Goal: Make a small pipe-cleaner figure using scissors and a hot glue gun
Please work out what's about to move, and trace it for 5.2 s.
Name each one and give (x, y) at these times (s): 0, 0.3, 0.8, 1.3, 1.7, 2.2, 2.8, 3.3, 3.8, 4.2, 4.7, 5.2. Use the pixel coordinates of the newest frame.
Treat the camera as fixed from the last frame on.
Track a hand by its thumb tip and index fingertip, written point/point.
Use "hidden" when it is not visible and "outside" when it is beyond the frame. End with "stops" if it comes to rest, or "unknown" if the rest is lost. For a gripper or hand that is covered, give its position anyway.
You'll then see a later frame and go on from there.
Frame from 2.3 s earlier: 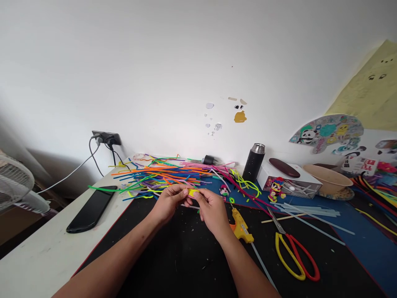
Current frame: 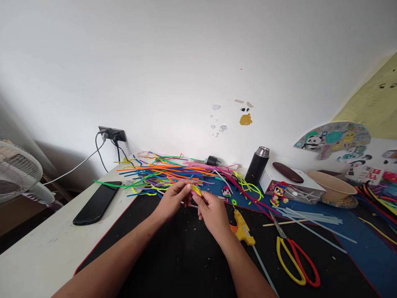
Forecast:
left hand: (193, 184)/(198, 185) (195, 186)/(196, 189) (195, 186)/(193, 192) (196, 187)/(194, 192) (197, 188)/(195, 195) (189, 180)/(186, 187) (195, 187)/(194, 193) (195, 188)/(193, 195) (190, 182)/(189, 187) (195, 186)/(195, 191) stops
right hand: (194, 194)/(195, 205) (194, 194)/(192, 204) (194, 193)/(192, 201) (194, 194)/(193, 187) (195, 196)/(192, 198) (193, 200)/(192, 196) (194, 193)/(192, 194) (193, 194)/(196, 210) (201, 187)/(194, 197) (194, 191)/(194, 204) (190, 198)/(194, 202) (191, 195)/(191, 204)

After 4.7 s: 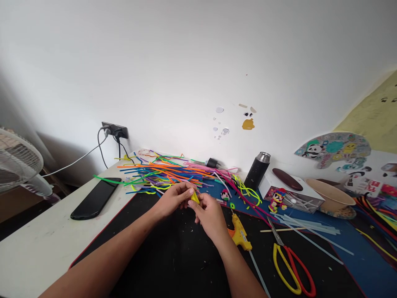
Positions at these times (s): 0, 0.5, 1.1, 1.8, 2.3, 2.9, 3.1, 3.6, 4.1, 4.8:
left hand: (196, 189)/(196, 193) (195, 189)/(195, 193) (196, 192)/(190, 199) (194, 191)/(190, 198) (192, 188)/(192, 192) stops
right hand: (189, 199)/(193, 203) (191, 196)/(190, 205) (190, 197)/(190, 209) (190, 197)/(189, 209) (198, 190)/(192, 208) (194, 192)/(190, 207) (194, 192)/(190, 208) (197, 191)/(190, 206) (194, 192)/(190, 207) (193, 193)/(190, 206)

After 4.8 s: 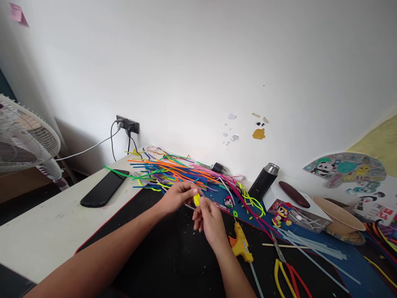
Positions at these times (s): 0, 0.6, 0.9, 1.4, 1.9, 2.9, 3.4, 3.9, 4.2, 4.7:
left hand: (200, 190)/(198, 197) (200, 191)/(196, 198) (202, 193)/(198, 198) (201, 191)/(197, 198) (198, 189)/(201, 192) (199, 194)/(197, 204) (199, 197)/(198, 206) (200, 196)/(201, 196) (205, 201)/(202, 198) (207, 207)/(205, 205)
right hand: (201, 196)/(195, 208) (196, 199)/(192, 209) (193, 202)/(192, 211) (193, 202)/(192, 210) (196, 199)/(195, 209) (189, 208)/(197, 188) (191, 209)/(195, 193) (196, 202)/(202, 186) (203, 197)/(202, 188) (199, 198)/(197, 191)

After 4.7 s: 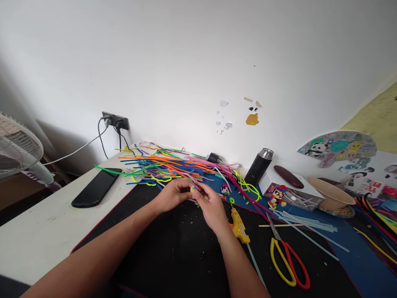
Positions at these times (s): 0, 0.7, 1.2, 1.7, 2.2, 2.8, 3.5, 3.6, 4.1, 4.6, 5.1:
small yellow, pink and purple pipe-cleaner piece: (192, 190) (191, 185) (194, 187) (193, 181) (187, 174) stops
scissors with red and yellow handles: (280, 248) (280, 248) (280, 248) (280, 248) (280, 248) (280, 248) (280, 248) (280, 247) (296, 266) (308, 263) (220, 215)
left hand: (200, 197)/(199, 195) (195, 185)/(195, 182) (197, 189)/(195, 186) (193, 178)/(190, 185) (187, 172)/(186, 179) (184, 169)/(189, 173) (185, 171)/(189, 176) (185, 171)/(189, 176) (183, 169)/(188, 173) (186, 173)/(190, 172) (187, 172)/(190, 175)
right hand: (193, 189)/(192, 182) (197, 185)/(194, 183) (197, 187)/(195, 187) (203, 182)/(200, 185) (207, 180)/(203, 192) (262, 224)/(260, 223) (285, 257)/(282, 247) (286, 258)/(283, 250) (291, 263)/(289, 256) (307, 262)/(301, 261) (225, 206)/(215, 206)

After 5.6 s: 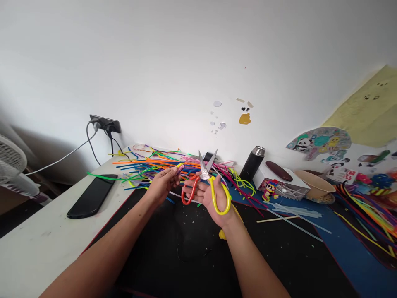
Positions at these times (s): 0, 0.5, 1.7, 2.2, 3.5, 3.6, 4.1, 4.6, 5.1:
small yellow, pink and purple pipe-cleaner piece: (179, 168) (184, 171) (188, 175) (188, 177) stops
scissors with red and yellow handles: (205, 179) (205, 195) (203, 200) (204, 201) (202, 202) stops
left hand: (180, 168)/(182, 169) (184, 170)/(181, 172) (189, 173)/(185, 177) (193, 179)/(188, 175) (191, 176)/(186, 178) (191, 176)/(187, 178) (191, 176)/(186, 178) (191, 177)/(186, 178) (188, 175)/(184, 180)
right hand: (216, 174)/(196, 178) (191, 191)/(192, 194) (188, 195)/(192, 201) (191, 194)/(196, 203) (189, 196)/(191, 204) (186, 197)/(190, 204) (185, 196)/(191, 206) (190, 198)/(191, 208) (190, 198)/(191, 207)

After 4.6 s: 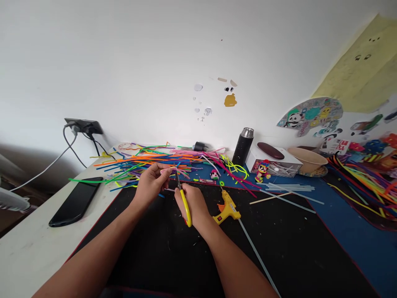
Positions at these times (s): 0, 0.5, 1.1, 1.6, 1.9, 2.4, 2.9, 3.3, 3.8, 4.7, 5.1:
small yellow, pink and purple pipe-cleaner piece: (171, 171) (170, 170) (169, 168) (170, 167) (166, 166) (177, 176) (180, 179) (170, 169) (167, 166) (170, 169) (171, 170)
scissors with red and yellow handles: (182, 194) (183, 194) (190, 183) (189, 181) (184, 182) (193, 181) (195, 181) (195, 181) (188, 186) (185, 191) (185, 191)
left hand: (174, 168)/(171, 170) (171, 166)/(168, 172) (167, 165)/(169, 167) (168, 166)/(168, 165) (168, 167)/(166, 164) (181, 181)/(176, 175) (183, 182)/(183, 172) (174, 170)/(174, 165) (171, 167)/(169, 161) (173, 170)/(171, 164) (175, 171)/(172, 166)
right hand: (177, 189)/(179, 199) (177, 190)/(179, 199) (189, 169)/(179, 182) (195, 170)/(175, 172) (191, 171)/(172, 178) (183, 174)/(184, 176) (183, 177)/(187, 176) (184, 175)/(186, 177) (175, 183)/(177, 186) (171, 187)/(176, 194) (172, 187)/(179, 195)

